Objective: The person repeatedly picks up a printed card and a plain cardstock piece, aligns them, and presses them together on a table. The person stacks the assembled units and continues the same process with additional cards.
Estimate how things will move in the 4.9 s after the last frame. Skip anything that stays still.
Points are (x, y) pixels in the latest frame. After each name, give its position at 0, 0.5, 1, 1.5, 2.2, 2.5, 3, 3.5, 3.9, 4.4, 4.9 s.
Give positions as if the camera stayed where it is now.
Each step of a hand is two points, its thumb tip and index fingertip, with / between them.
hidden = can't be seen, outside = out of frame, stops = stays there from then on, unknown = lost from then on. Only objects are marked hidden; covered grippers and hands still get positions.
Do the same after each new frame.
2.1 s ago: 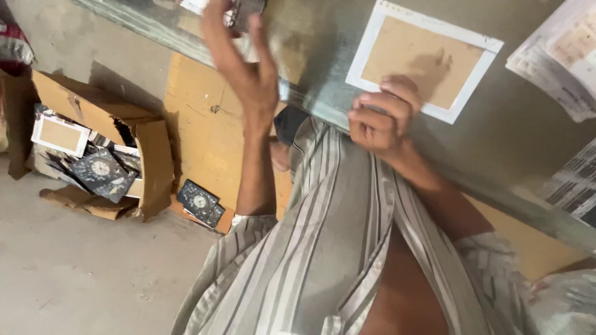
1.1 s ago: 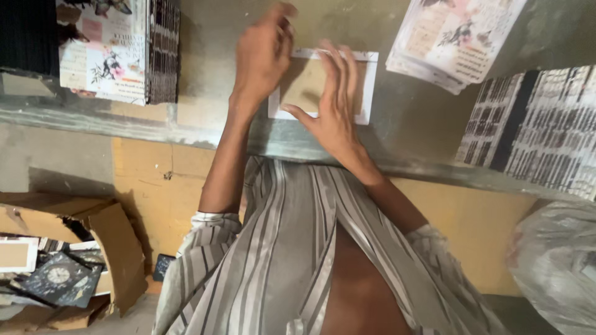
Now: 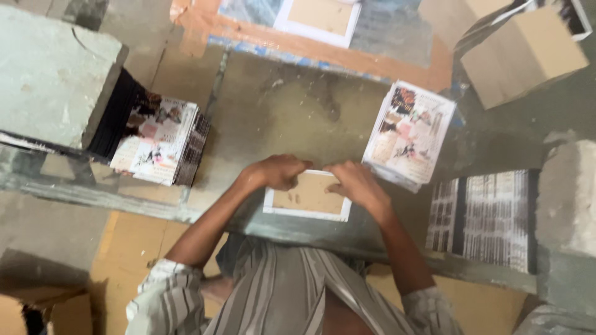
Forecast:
cardboard panel with butterfly-print cover: (308, 194) (310, 187) (309, 185) (308, 190) (305, 175) (306, 173) (301, 174) (301, 173) (298, 180) stops
left hand: (292, 185)/(313, 172) (290, 182)/(299, 166) (299, 188)/(296, 163) (298, 179)/(294, 159) (288, 135)/(299, 145) (284, 133)/(295, 144) (288, 132)/(294, 139) (292, 134)/(296, 134) (290, 153)/(291, 119) (291, 162)/(297, 145) (293, 141)/(300, 138)
right hand: (325, 190)/(324, 173) (331, 183)/(321, 169) (308, 197)/(324, 163) (303, 210)/(322, 172) (325, 154)/(320, 152) (335, 136)/(323, 143) (327, 143)/(322, 144) (326, 143)/(320, 142) (313, 155)/(315, 150) (301, 172)/(305, 141) (303, 171)/(302, 152)

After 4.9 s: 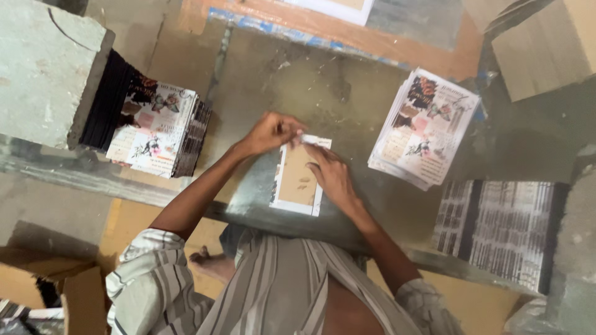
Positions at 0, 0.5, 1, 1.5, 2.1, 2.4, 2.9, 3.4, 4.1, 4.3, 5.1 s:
cardboard panel with butterfly-print cover: (301, 175) (304, 177) (301, 172) (302, 175) (313, 153) (331, 157) (310, 178) (307, 182) (303, 189) stops
left hand: (299, 132)/(306, 129) (340, 133)/(344, 118) (356, 125)/(365, 115) (324, 144)/(311, 128) (298, 126)/(303, 127) (299, 195)/(308, 177) (284, 147)/(299, 156) (286, 148)/(295, 153) (293, 167)/(295, 140) (296, 173)/(304, 149) (300, 101)/(302, 87)
right hand: (308, 164)/(308, 145) (312, 164)/(352, 142) (310, 163)/(360, 141) (290, 203)/(335, 151) (308, 189)/(358, 160) (344, 158)/(358, 141) (349, 151)/(333, 150) (335, 158)/(331, 156) (322, 164)/(323, 159) (315, 171)/(321, 153) (304, 189)/(312, 164)

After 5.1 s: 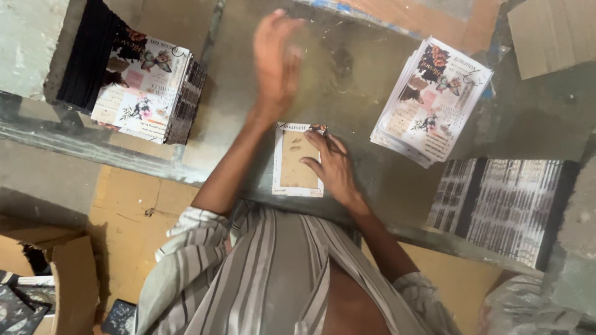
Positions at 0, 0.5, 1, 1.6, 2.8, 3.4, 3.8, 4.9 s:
cardboard panel with butterfly-print cover: (300, 160) (297, 164) (298, 166) (296, 167) (146, 86) (137, 88) stops
cardboard panel with butterfly-print cover: (436, 100) (436, 100) (436, 100) (436, 100) (436, 100) (431, 98) (434, 104) (293, 150)
left hand: (303, 63)/(305, 48) (330, 94)/(338, 69) (345, 125)/(360, 112) (321, 141)/(310, 137) (193, 126)/(166, 96) (243, 120)/(235, 121) (247, 129)/(241, 131) (278, 145)/(294, 137)
right hand: (303, 160)/(312, 133) (298, 161)/(344, 127) (300, 162)/(354, 133) (291, 195)/(333, 145) (301, 176)/(313, 161) (382, 133)/(395, 122) (398, 131)/(401, 130) (322, 137)/(323, 117)

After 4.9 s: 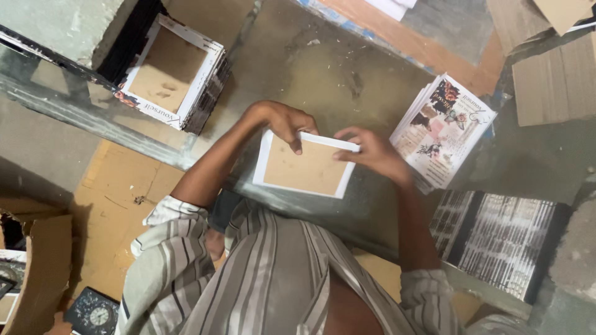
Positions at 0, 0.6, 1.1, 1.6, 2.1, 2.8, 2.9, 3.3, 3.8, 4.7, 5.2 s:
cardboard panel with butterfly-print cover: (305, 164) (308, 144) (306, 141) (314, 145) (315, 145) (316, 144) (315, 144) (313, 143) (310, 144) (317, 154) (319, 136)
left hand: (295, 156)/(310, 151) (286, 120)/(287, 113) (280, 107)/(277, 103) (296, 132)/(320, 114) (313, 134)/(324, 116) (308, 137)/(320, 115) (308, 139)/(318, 116) (297, 142)/(282, 112) (350, 206)/(340, 176) (315, 132)/(299, 121) (294, 150)/(297, 141)
right hand: (338, 156)/(342, 138) (333, 135)/(334, 122) (333, 134)/(335, 121) (341, 138)/(337, 129) (326, 143)/(321, 133) (323, 149)/(350, 126) (321, 149)/(351, 125) (319, 148)/(359, 120) (373, 144)/(365, 123) (302, 169)/(356, 135) (325, 169)/(325, 154)

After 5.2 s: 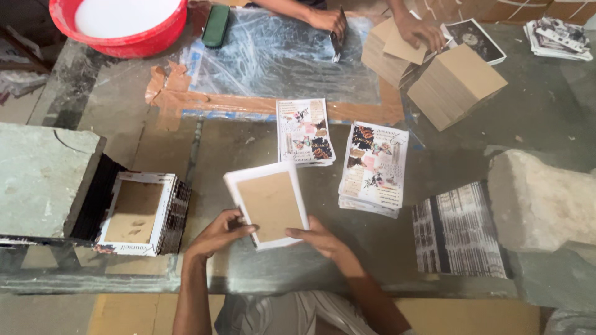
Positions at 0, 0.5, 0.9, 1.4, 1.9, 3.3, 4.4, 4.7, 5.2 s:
cardboard panel with butterfly-print cover: (268, 205) (271, 243) (271, 230) (269, 232) (269, 234) (275, 228) (267, 241) (269, 236) (268, 249)
left hand: (251, 226)/(253, 217) (249, 244)/(267, 226) (234, 219)/(241, 213) (257, 242)/(270, 218) (272, 240)/(267, 224) (251, 198)/(259, 196) (263, 224)/(264, 213) (242, 161)/(249, 165) (293, 178)/(294, 165)
right hand: (286, 230)/(285, 216) (298, 234)/(288, 217) (302, 218)/(285, 203) (299, 227)/(288, 217) (286, 243)/(303, 204) (301, 190)/(295, 196) (277, 234)/(277, 204) (276, 230)/(275, 208) (274, 236)/(296, 206)

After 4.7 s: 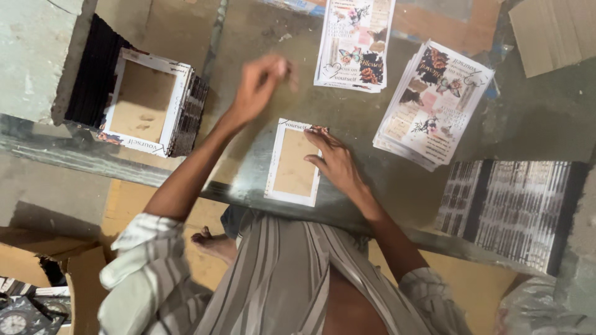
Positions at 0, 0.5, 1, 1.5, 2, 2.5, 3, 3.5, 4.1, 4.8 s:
cardboard panel with butterfly-print cover: (297, 163) (293, 176) (295, 169) (322, 113) (316, 154) (319, 162) (314, 165) (310, 164) (295, 174) (296, 170)
left hand: (283, 66)/(289, 73) (338, 100)/(342, 84) (327, 110)/(324, 100) (278, 124)/(279, 128) (284, 125)/(300, 129) (294, 128)/(299, 131) (288, 119)/(299, 141) (297, 127)/(305, 128) (286, 160)/(293, 136) (326, 122)/(322, 106)
right hand: (305, 157)/(308, 132) (302, 162)/(333, 135) (294, 186)/(344, 140) (332, 157)/(355, 134) (350, 130)/(338, 131) (344, 123)/(338, 126) (341, 124)/(336, 128) (333, 131)/(333, 131) (316, 149)/(315, 143) (306, 163)/(310, 142)

